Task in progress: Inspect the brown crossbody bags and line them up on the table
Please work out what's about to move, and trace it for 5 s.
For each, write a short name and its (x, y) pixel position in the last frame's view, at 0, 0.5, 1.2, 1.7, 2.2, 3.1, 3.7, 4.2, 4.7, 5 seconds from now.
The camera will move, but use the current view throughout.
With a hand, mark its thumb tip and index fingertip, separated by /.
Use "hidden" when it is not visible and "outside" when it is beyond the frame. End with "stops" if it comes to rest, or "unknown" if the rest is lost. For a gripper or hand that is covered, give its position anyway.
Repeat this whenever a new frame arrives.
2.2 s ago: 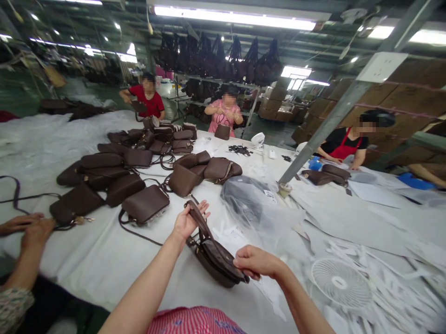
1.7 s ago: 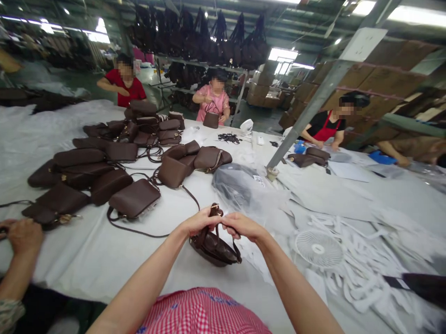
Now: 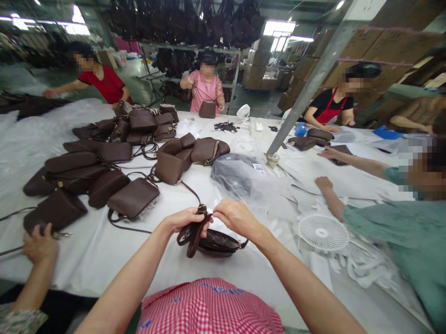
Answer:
brown crossbody bag: (217, 244) (219, 243) (222, 240) (222, 237) (218, 244) (201, 252) (208, 251) (206, 247) (206, 252) (206, 253)
white paper strip: hidden hidden hidden (272, 249) (255, 237) (207, 238) hidden hidden hidden hidden
left hand: (205, 218)/(210, 223) (214, 237)/(214, 229) (207, 224)/(200, 230) (211, 221)/(204, 225) (213, 226)/(206, 229) (199, 224)/(199, 224) (212, 240)/(215, 216) (209, 230)/(199, 211) (207, 223)/(210, 222) (206, 227)/(203, 233)
right hand: (215, 214)/(215, 218) (208, 225)/(208, 219) (274, 250)/(268, 246) (273, 251)/(274, 255) (261, 257)/(262, 254) (215, 245)/(221, 254) (208, 230)/(210, 235) (210, 217)/(215, 231) (207, 219)/(210, 228) (209, 235)/(212, 233)

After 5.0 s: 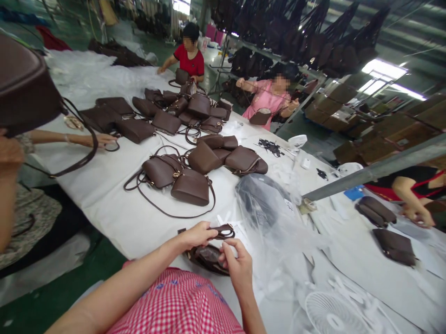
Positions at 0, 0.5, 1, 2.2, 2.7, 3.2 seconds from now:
brown crossbody bag: (210, 259) (218, 263) (215, 263) (215, 263) (222, 264) (215, 264)
white paper strip: hidden (221, 243) (224, 250) (220, 252) (218, 257) (222, 253)
left hand: (220, 234)/(214, 237) (219, 253)/(220, 254) (220, 256)/(221, 261) (216, 253)/(218, 258) (213, 262)/(216, 270) (217, 259)/(213, 265)
right hand: (221, 244)/(222, 243) (228, 246)/(224, 246) (222, 248)/(224, 243) (220, 245)/(219, 248) (235, 234)/(230, 240) (236, 236)/(234, 242)

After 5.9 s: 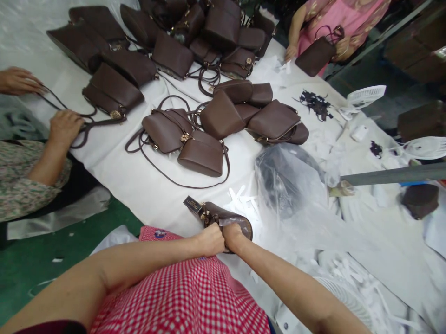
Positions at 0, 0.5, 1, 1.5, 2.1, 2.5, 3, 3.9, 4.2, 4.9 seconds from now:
brown crossbody bag: (229, 224) (233, 230) (235, 233) (236, 237) (247, 250) (242, 242) (235, 235) (232, 227) (231, 232) (236, 247)
left hand: (219, 245)/(216, 249) (226, 243)/(222, 243) (225, 239)/(222, 242) (229, 241)/(228, 240) (245, 244)/(245, 240) (241, 221)/(248, 225) (234, 262)/(245, 261) (237, 247)/(238, 249) (237, 234)/(238, 239) (237, 235)/(237, 235)

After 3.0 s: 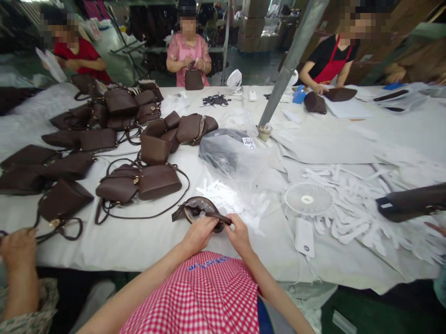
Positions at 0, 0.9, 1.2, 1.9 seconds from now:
brown crossbody bag: (203, 213) (202, 211) (202, 215) (212, 222)
left hand: (214, 232)/(220, 225) (214, 222)/(215, 223) (203, 212)/(206, 214) (204, 212)/(204, 213)
right hand: (226, 225)/(224, 223) (214, 226)/(216, 219) (213, 223)/(215, 223) (224, 228)/(225, 225)

